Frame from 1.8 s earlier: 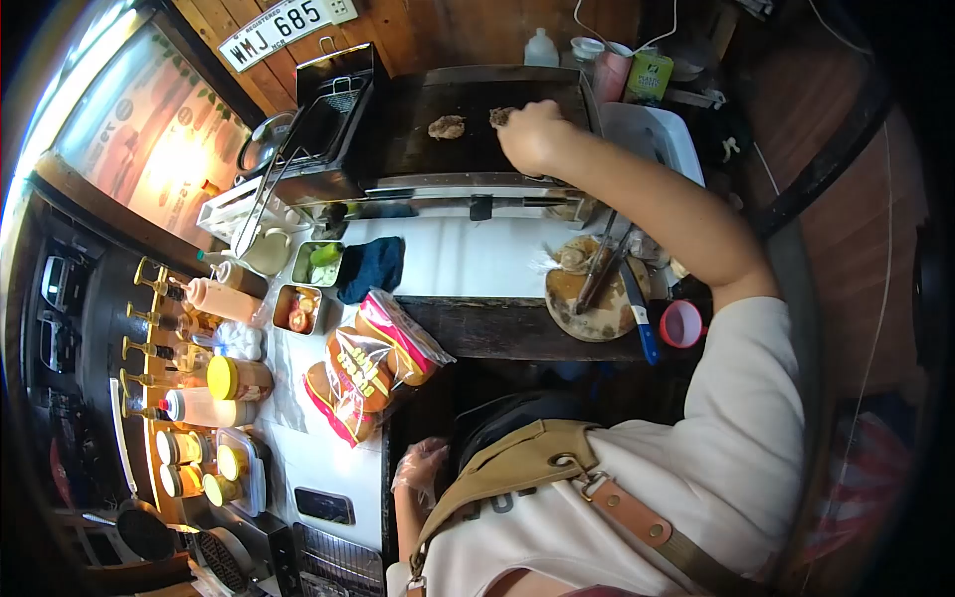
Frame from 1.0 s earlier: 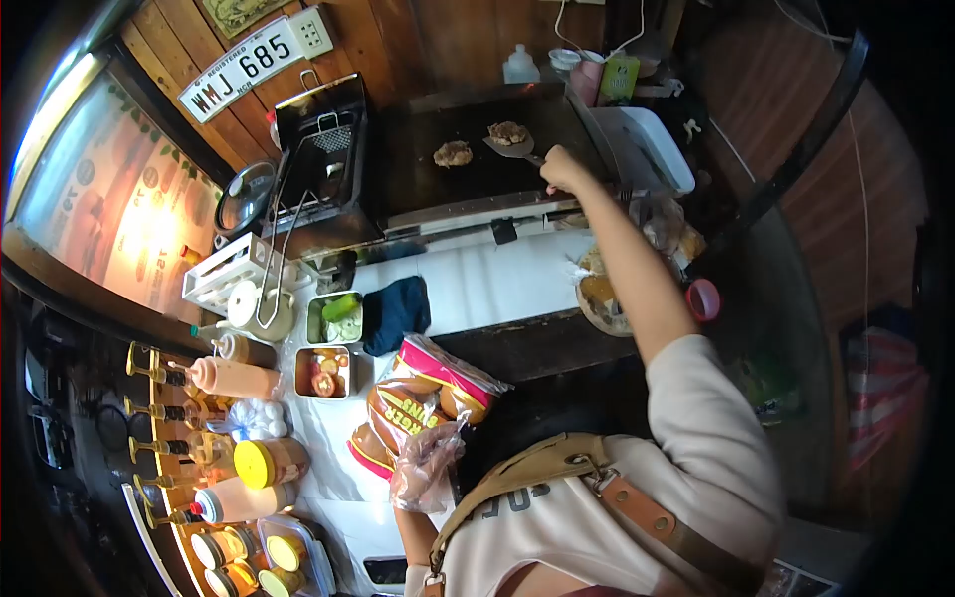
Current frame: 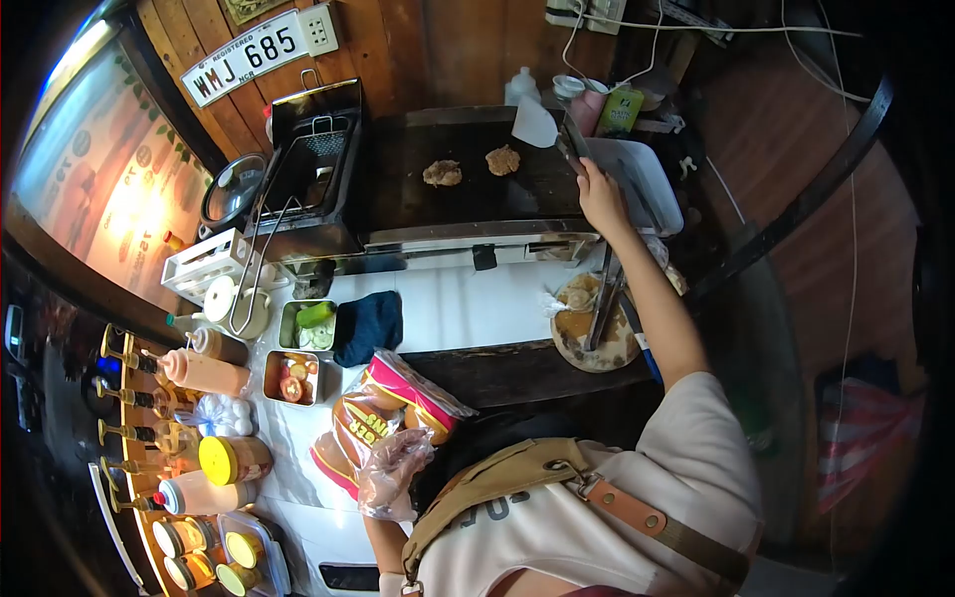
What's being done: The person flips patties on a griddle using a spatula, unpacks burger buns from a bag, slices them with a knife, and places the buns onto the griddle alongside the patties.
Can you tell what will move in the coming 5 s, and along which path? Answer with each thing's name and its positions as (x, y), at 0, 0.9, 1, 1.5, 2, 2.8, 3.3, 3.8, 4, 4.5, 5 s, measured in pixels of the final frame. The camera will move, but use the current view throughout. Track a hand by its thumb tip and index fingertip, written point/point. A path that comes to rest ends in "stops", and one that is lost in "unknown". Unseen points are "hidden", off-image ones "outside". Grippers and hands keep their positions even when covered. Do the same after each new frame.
metal spatula: (546, 133) (509, 167) (509, 161) (515, 141) (445, 170) (464, 141) (449, 165) (450, 164) (454, 164) (514, 155) (516, 164)
left hand: (421, 450)/(420, 432) (437, 444)/(432, 427) (432, 450)/(428, 432) (428, 465)/(423, 446) (418, 457)/(416, 438) (420, 454)/(415, 434) (420, 447)/(416, 427) (413, 471)/(409, 453) (414, 474)/(410, 455) (415, 472)/(409, 452) (413, 456)/(406, 435)
right hand: (583, 175)/(583, 151) (541, 191)/(539, 184) (541, 174)/(538, 169) (554, 149)/(545, 137) (468, 186)/(465, 180) (505, 159)/(497, 148) (481, 186)/(471, 175) (491, 176)/(479, 163) (496, 178)/(487, 171) (552, 164)/(549, 153) (555, 176)/(549, 168)

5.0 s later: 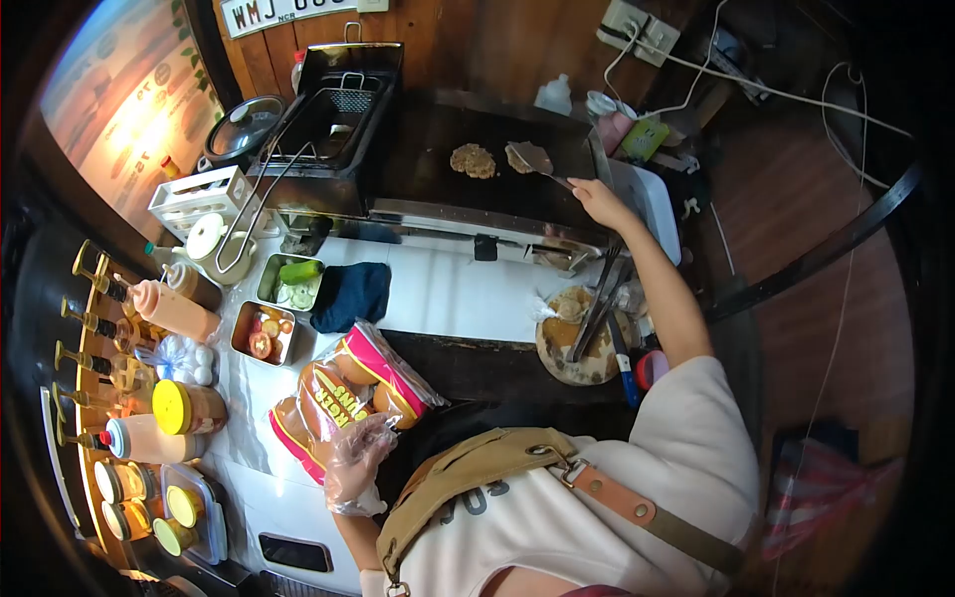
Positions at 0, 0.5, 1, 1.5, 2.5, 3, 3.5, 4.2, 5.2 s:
metal spatula: (539, 164) (554, 147) (537, 139) (475, 161) hidden hidden hidden hidden (563, 117)
left hand: (385, 438)/(381, 414) (391, 443)/(390, 422) (392, 446)/(389, 425) (393, 447)/(388, 424) (381, 516)/(371, 494) (377, 519)/(371, 500) (380, 520)/(374, 502) (374, 518)/(365, 501) (352, 446)/(347, 425)
right hand: (574, 185)/(569, 176) (585, 170)/(579, 161) (584, 152)/(569, 150) (515, 189)/(509, 180) (410, 255)/(407, 243) (390, 269)/(385, 256) (432, 225)/(424, 213) (469, 210)/(449, 195) (629, 130)/(616, 124)

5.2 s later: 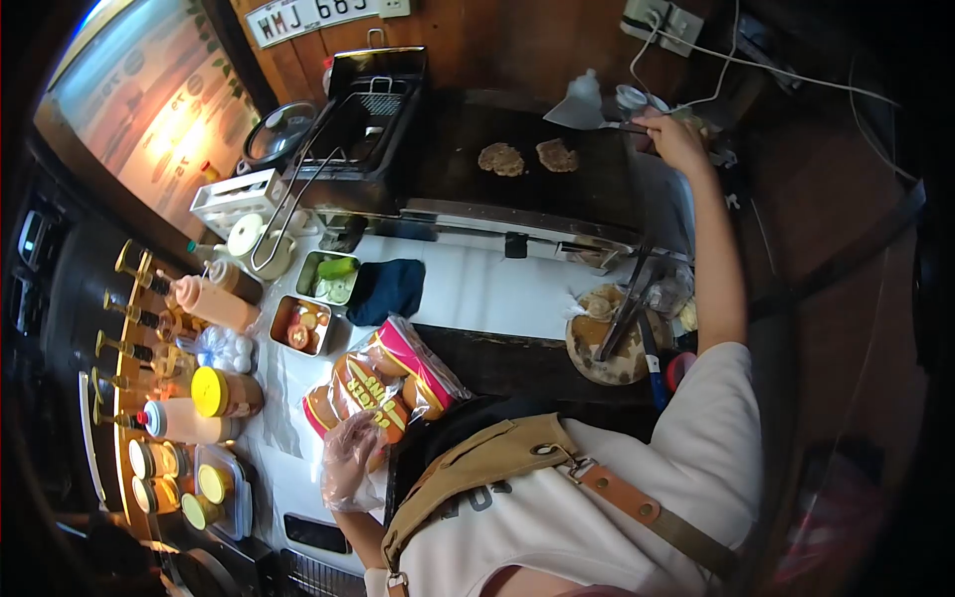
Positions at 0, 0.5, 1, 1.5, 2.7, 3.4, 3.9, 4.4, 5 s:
metal spatula: (588, 112) (571, 142) (563, 156) (570, 140) (624, 214) (600, 208) (584, 205) hidden hidden
bag of burger buns: (382, 387) (382, 387) (382, 387) (382, 387) (387, 396) (411, 403) (415, 397) (400, 427) (370, 426)
left hand: (373, 433)/(371, 412) (375, 435)/(372, 415) (375, 431)/(371, 413) (368, 437)/(362, 418) (353, 408)/(344, 389) (393, 410)/(382, 386) (386, 444)/(371, 436) (380, 487)/(358, 479) (307, 426)/(289, 420)
right hand: (651, 123)/(638, 117) (620, 163)/(609, 149) (607, 178)/(593, 165) (618, 157)/(610, 149) (639, 194)/(642, 191) (623, 239)/(629, 221) (648, 354)/(664, 341) (659, 237)/(661, 233) (759, 356)/(763, 330)

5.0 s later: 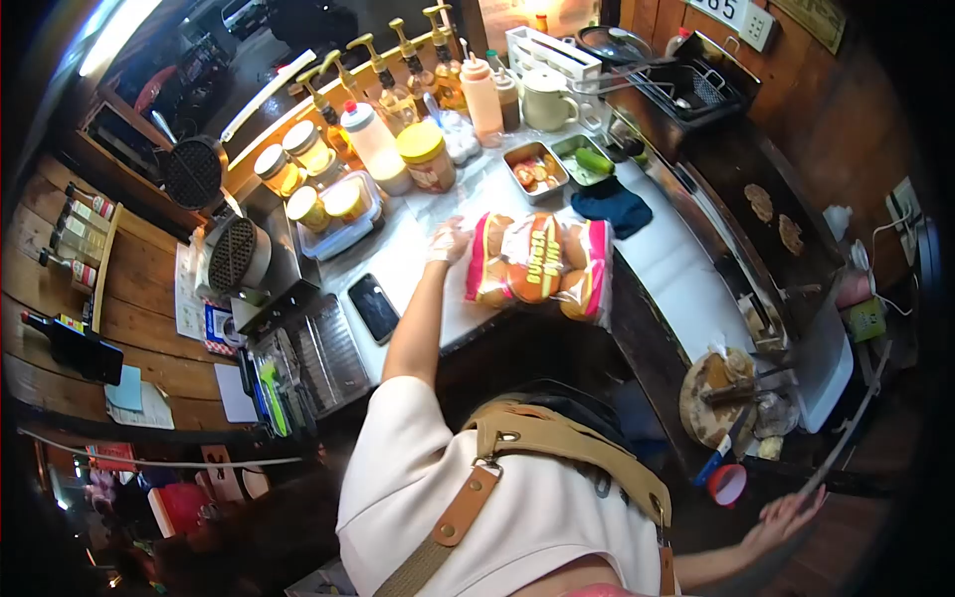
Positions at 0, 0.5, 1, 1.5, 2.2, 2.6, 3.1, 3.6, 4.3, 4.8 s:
bag of burger buns: (539, 263) (510, 246) (517, 239) (518, 237) (519, 248) (526, 252) (530, 263) (528, 262) (520, 265) (523, 270)
long bread knife: (843, 436) (545, 249) (482, 202) (481, 197) (643, 286) (630, 250) (615, 247) stops
left hand: (472, 230)/(460, 216) (477, 211)/(478, 212) (478, 208)/(479, 205) (484, 203)/(485, 198) (452, 214)/(455, 203) (458, 221)/(468, 213) (453, 218)/(461, 214) (465, 225)/(468, 214) (465, 235)/(467, 229) (465, 223)/(471, 217)
right hand: (805, 495)/(819, 482) (574, 328)/(573, 309) (498, 247)/(504, 226) (502, 233)/(502, 222) (629, 343)/(642, 318) (615, 287)/(632, 263) (476, 219)/(474, 217) (476, 217)/(477, 215) (480, 233)/(481, 226) (487, 223)/(494, 219)

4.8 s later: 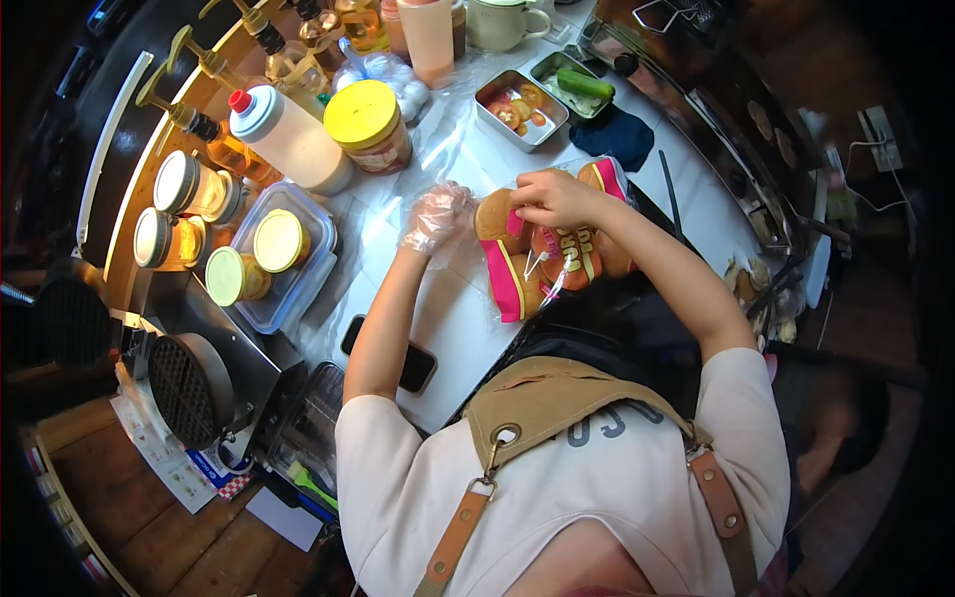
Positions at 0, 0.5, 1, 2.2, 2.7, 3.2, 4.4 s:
left hand: (466, 207)/(469, 196) (514, 233)/(508, 219) (540, 239)/(535, 233) (539, 280)/(548, 272) (463, 340)/(449, 310) (460, 345)/(449, 315) (457, 315)/(432, 279)
right hand: (520, 210)/(523, 200) (526, 190)/(528, 175) (524, 187)/(522, 184) (636, 201)/(618, 164) (624, 197)/(602, 163) (619, 198)/(600, 163) (616, 208)/(604, 171)

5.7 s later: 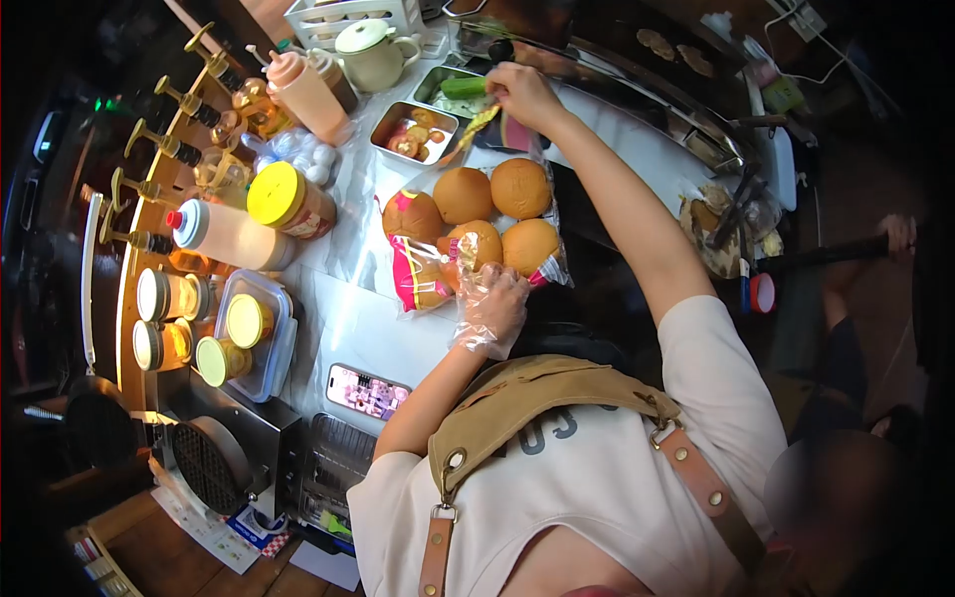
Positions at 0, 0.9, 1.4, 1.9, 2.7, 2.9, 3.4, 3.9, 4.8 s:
bag of burger buns: (470, 239) (478, 216) (443, 243) stops
long bread knife: (569, 168) (569, 168) (631, 168) (659, 178) (644, 145) (638, 145) (646, 150) (648, 146) (647, 159)
burger bun: (521, 188) (521, 188) (522, 187) (526, 193) (516, 143) (518, 142) (524, 136) (551, 139) (565, 129)
left hand: (519, 294)/(524, 284) (541, 218)/(524, 205) (543, 171)/(513, 170) (571, 184)/(523, 159) (510, 118)/(528, 114) (505, 119)/(523, 111) (515, 110)/(531, 103) (542, 109)/(566, 100) (544, 115)/(575, 101)
right hand: (501, 92)/(492, 87) (736, 247)/(753, 231) (629, 228)/(636, 206) (659, 223)/(659, 205) (669, 233)/(666, 199) (659, 238)/(658, 199) (662, 232)/(661, 193) (660, 223)/(659, 182) (656, 232)/(656, 193)

